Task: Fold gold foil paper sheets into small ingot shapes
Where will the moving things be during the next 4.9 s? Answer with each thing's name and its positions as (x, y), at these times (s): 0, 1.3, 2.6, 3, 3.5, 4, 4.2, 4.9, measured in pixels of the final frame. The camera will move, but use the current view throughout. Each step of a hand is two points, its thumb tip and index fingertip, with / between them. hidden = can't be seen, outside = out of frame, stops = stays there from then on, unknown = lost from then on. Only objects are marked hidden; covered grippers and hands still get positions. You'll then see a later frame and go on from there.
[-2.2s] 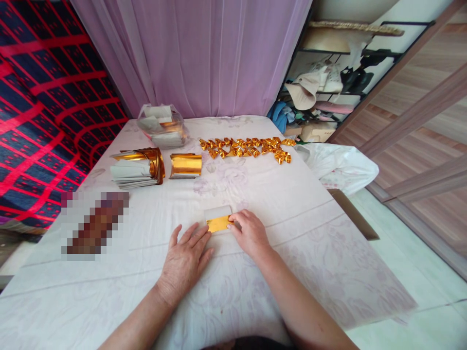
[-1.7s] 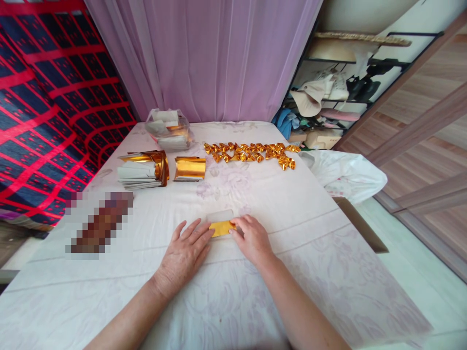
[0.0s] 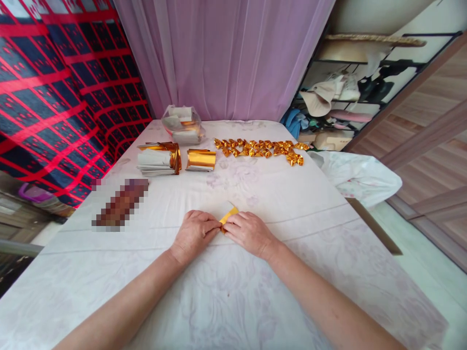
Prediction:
right hand: (225, 231)/(225, 230) (230, 219)/(231, 227) (231, 218)/(233, 224) (231, 219)/(233, 225) (229, 219)/(229, 223) (233, 220)/(230, 223) (235, 221)/(232, 225) (230, 224)/(221, 224)

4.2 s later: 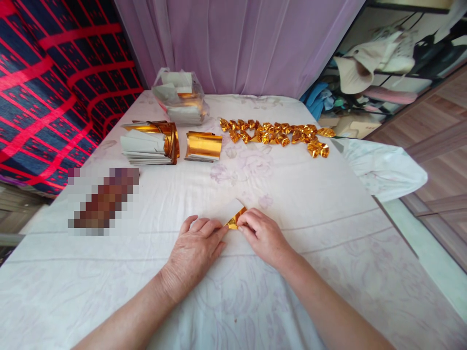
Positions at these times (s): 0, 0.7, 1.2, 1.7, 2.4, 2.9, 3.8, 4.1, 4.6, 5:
left hand: (223, 240)/(228, 230) (217, 236)/(224, 229) (216, 235)/(223, 227) (227, 243)/(231, 228) (220, 238)/(221, 230) (235, 248)/(232, 229) (223, 229)/(224, 220) stops
right hand: (243, 225)/(240, 230) (237, 228)/(226, 227) (244, 233)/(232, 229) (245, 233)/(234, 229) (243, 233)/(233, 230) (248, 230)/(236, 225) (241, 235)/(233, 230) (239, 234)/(234, 228) (239, 235)/(235, 237) (239, 229)/(239, 234)

